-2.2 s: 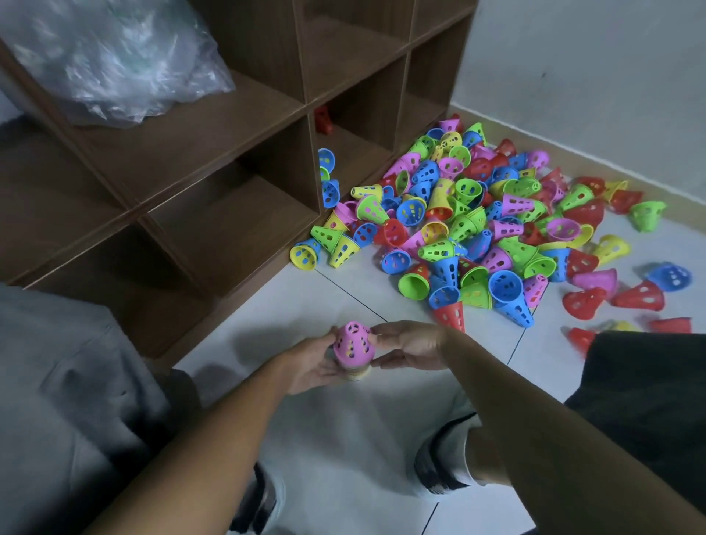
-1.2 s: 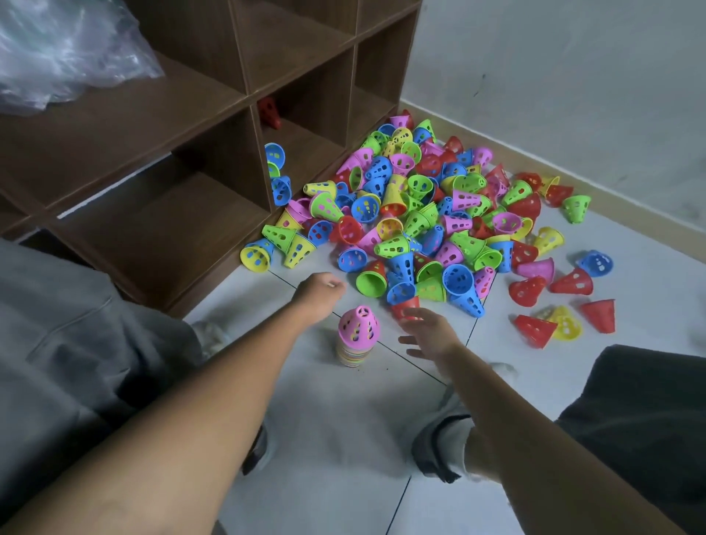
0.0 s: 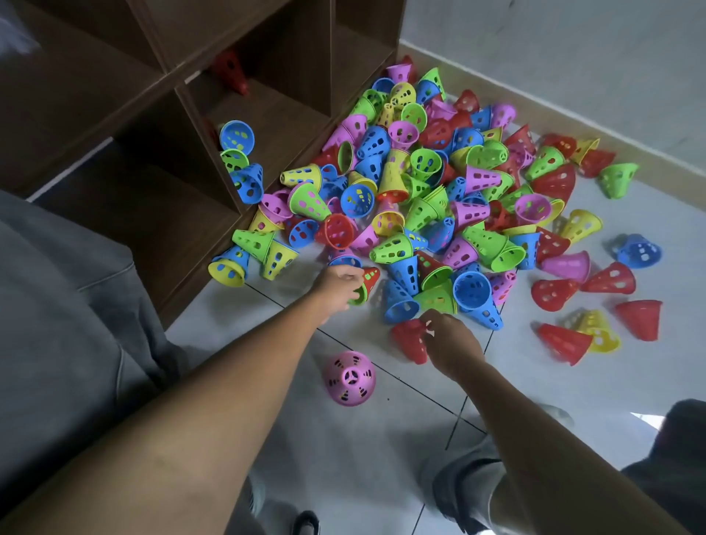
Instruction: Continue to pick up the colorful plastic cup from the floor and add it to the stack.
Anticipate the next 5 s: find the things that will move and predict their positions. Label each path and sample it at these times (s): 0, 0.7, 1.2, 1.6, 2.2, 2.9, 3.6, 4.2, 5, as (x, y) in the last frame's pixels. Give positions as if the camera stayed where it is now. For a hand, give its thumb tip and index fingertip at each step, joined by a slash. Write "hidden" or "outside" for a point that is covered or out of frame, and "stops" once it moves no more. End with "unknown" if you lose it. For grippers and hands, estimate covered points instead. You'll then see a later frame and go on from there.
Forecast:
red plastic cup: (410, 340) (401, 289) (364, 338) (352, 369) hidden hidden hidden hidden hidden
red cup nested over green cup: (365, 283) (343, 261) (346, 257) (356, 280) (347, 362) (353, 369) (351, 378) stops
green plastic cup: (438, 299) (438, 299) (438, 299) (438, 299) (438, 299) (438, 299) (438, 299) (430, 299) (395, 302)
pink cup nested over blue cup: (344, 260) (344, 260) (344, 260) (344, 260) (344, 260) (344, 260) (344, 260) (343, 264) (322, 268)
left hand: (361, 279)/(365, 273) (325, 264)/(315, 251) (324, 265)/(327, 254) (331, 287)/(340, 278) (326, 351)/(334, 343) (346, 347)/(346, 343) (347, 278)/(338, 255) (343, 268)/(332, 257) (308, 273)/(302, 269)
right hand: (426, 329)/(420, 321) (421, 298)/(416, 307) (392, 345)/(386, 359) (377, 361)/(379, 371) (383, 352)/(386, 367) (423, 332)/(420, 333) (445, 320)/(451, 303) (437, 324)/(440, 313) (418, 303)/(418, 299)

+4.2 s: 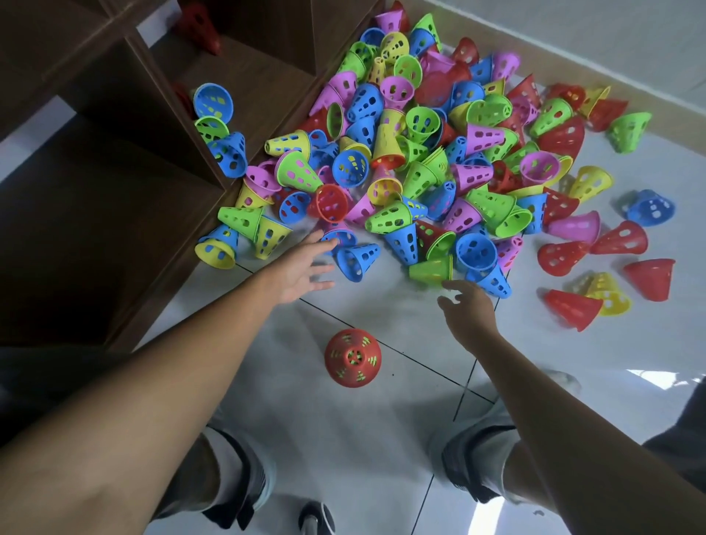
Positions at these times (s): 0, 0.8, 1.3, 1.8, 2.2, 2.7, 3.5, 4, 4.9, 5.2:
green plastic cup: (432, 270) (397, 279) (366, 294) (345, 364) (354, 360) (350, 383) hidden hidden hidden hidden
pink cup nested over blue cup: (339, 238) (316, 244) (315, 231) (321, 258) (334, 289) (354, 349) (354, 356) stops
blue plastic cup: (475, 252) (475, 252) (475, 252) (475, 252) (475, 252) (475, 252) (475, 252) (468, 256) (406, 256) (377, 257)
blue plastic cup: (356, 261) (356, 261) (356, 261) (356, 261) (356, 261) (356, 261) (356, 261) (368, 267) (337, 287) (318, 278)
left hand: (339, 242)/(327, 231) (302, 249)/(295, 245) (295, 244)/(288, 242) (305, 276)/(309, 268) (316, 309)/(333, 293) (336, 334)/(344, 331) (363, 293)/(363, 289) (373, 272)/(368, 257) (322, 278)/(312, 266) (302, 270)/(296, 262)
right hand: (441, 296)/(443, 284) (421, 275)/(421, 271) (391, 289)/(376, 267) (370, 341)/(350, 312) (378, 336)/(373, 320) (436, 297)/(445, 280) (455, 283)/(478, 258) (463, 295)/(467, 272) (426, 251)/(417, 267) (401, 257)/(389, 271)

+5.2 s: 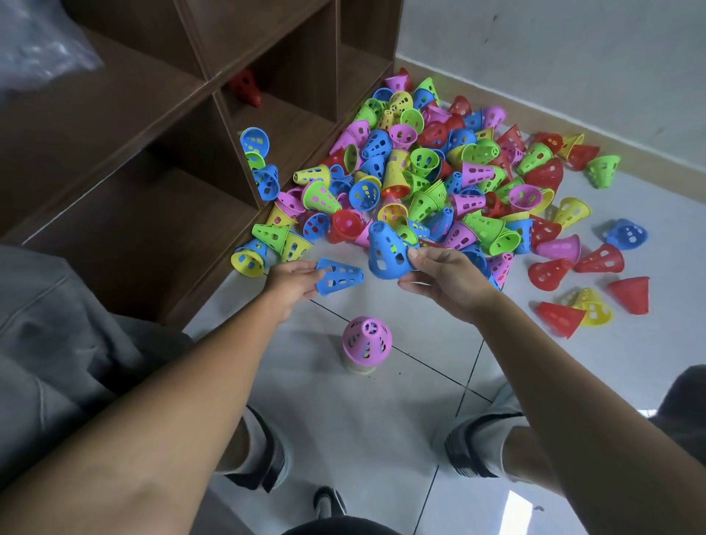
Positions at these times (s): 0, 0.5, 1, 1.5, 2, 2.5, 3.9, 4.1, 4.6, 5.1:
blue plastic cup: (388, 250) (365, 321) (364, 348) (364, 348) hidden hidden hidden hidden hidden hidden
blue plastic cup: (338, 277) (331, 248) (365, 258) (371, 328) (366, 336) (367, 345) stops
red cup nested over green cup: (436, 256) (436, 256) (436, 256) (436, 256) (436, 256) (434, 250) (398, 260) (381, 249) (368, 286) (370, 331)
yellow plastic cup: (295, 247) (295, 247) (295, 247) (295, 247) (295, 247) (295, 247) (301, 287) (307, 286) (305, 292) (336, 235)
left hand: (324, 272)/(318, 266) (312, 250)/(319, 248) (349, 260)/(357, 258) (359, 304)/(358, 303) (361, 309)/(358, 310) (345, 275)/(339, 270) (290, 279)/(292, 279) (289, 274)/(294, 272) (291, 274)/(291, 276) (317, 233)/(323, 227)
right hand: (407, 256)/(398, 268) (383, 301)/(370, 307) (390, 325)/(389, 327) (408, 308)/(408, 315) (408, 300)/(407, 305) (408, 269)/(416, 257) (417, 260)/(422, 258) (402, 254)/(406, 245) (391, 279)/(372, 273) (386, 314)/(371, 307)

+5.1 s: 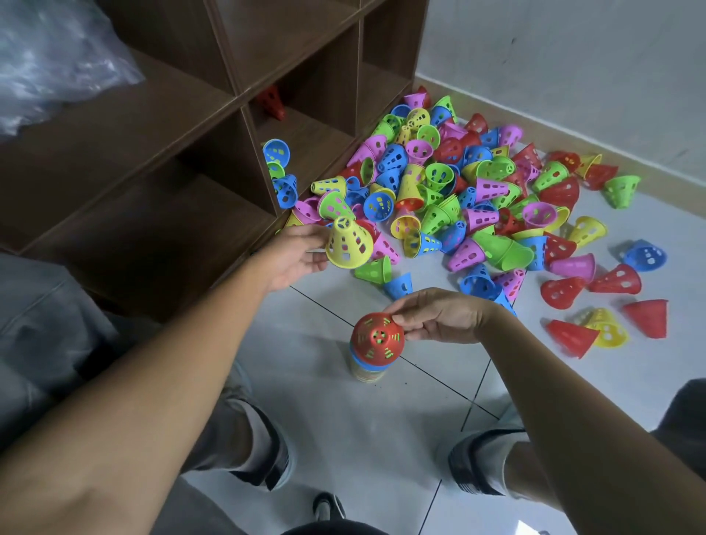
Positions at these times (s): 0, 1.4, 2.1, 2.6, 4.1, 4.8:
stack of nested plastic cups: (370, 368) (372, 362) (385, 321) (380, 313) stops
yellow plastic cup: (349, 243) (377, 343) (390, 302) (385, 287) stops
blue plastic cup: (286, 192) (286, 192) (286, 192) (286, 192) (286, 192) (322, 198)
left hand: (331, 240)/(337, 235) (370, 328)/(367, 343) (375, 284)/(381, 311) (355, 266)/(361, 286) (284, 258)/(273, 259) (270, 256)/(268, 251)
right hand: (393, 322)/(379, 315) (392, 324)/(388, 347) (398, 306)/(386, 308) (398, 299)/(392, 304) (293, 209)/(288, 194) (328, 199)/(330, 192)

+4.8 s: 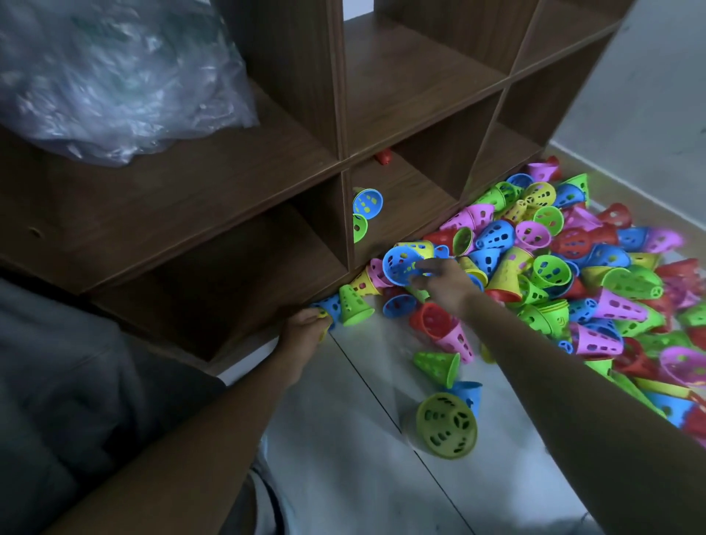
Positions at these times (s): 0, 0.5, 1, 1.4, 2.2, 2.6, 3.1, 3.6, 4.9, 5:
blue plastic cup: (403, 266) (436, 302) (458, 308) (457, 364) (445, 424) hidden hidden hidden hidden hidden
blue cup nested over yellow cup: (325, 312) (327, 309) (333, 320) (374, 316) (451, 392) (449, 411) (445, 424) stops
left hand: (328, 318)/(327, 311) (344, 314)/(335, 301) (324, 325)/(323, 316) (352, 317)/(352, 310) (425, 386)/(444, 376) (426, 393)/(437, 390) (427, 379)/(424, 371) (379, 316)/(370, 305) (343, 303)/(343, 308) (336, 305)/(342, 308)
right hand: (409, 277)/(413, 265) (460, 329)/(455, 309) (494, 338)/(477, 340) (498, 383)/(487, 405) (478, 409)/(484, 428) (492, 379)/(488, 383) (455, 314)/(447, 312) (406, 249)/(404, 244) (370, 211)/(368, 218) (380, 218)/(374, 219)

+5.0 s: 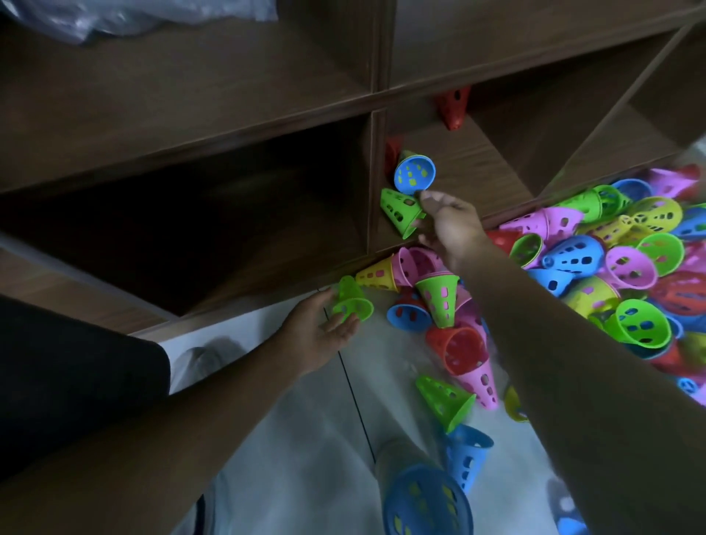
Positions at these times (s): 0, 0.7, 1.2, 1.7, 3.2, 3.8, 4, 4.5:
green plastic cup: (403, 212) (461, 261) (482, 443) outside hidden hidden hidden hidden
green plastic cup: (352, 300) (366, 314) (392, 386) (377, 411) (424, 473) stops
blue plastic cup: (467, 454) (467, 454) (467, 454) (467, 454) (467, 461) (493, 504) (520, 489) (551, 479)
green plastic cup: (446, 402) (446, 402) (446, 402) (446, 402) (446, 402) (467, 424) (467, 426) (390, 410)
left hand: (339, 291)/(347, 296) (339, 329)/(341, 316) (382, 412)/(387, 406) (329, 503)/(367, 430) (430, 433)/(417, 427) (469, 429)/(507, 426) (456, 426)/(493, 427) (435, 424)/(432, 415)
right hand: (423, 196)/(415, 195) (491, 269)/(479, 252) (530, 464)/(468, 384) outside/(472, 504) (483, 470)/(480, 446) (543, 517)/(531, 513) (578, 526)/(570, 523) outside/(578, 511)

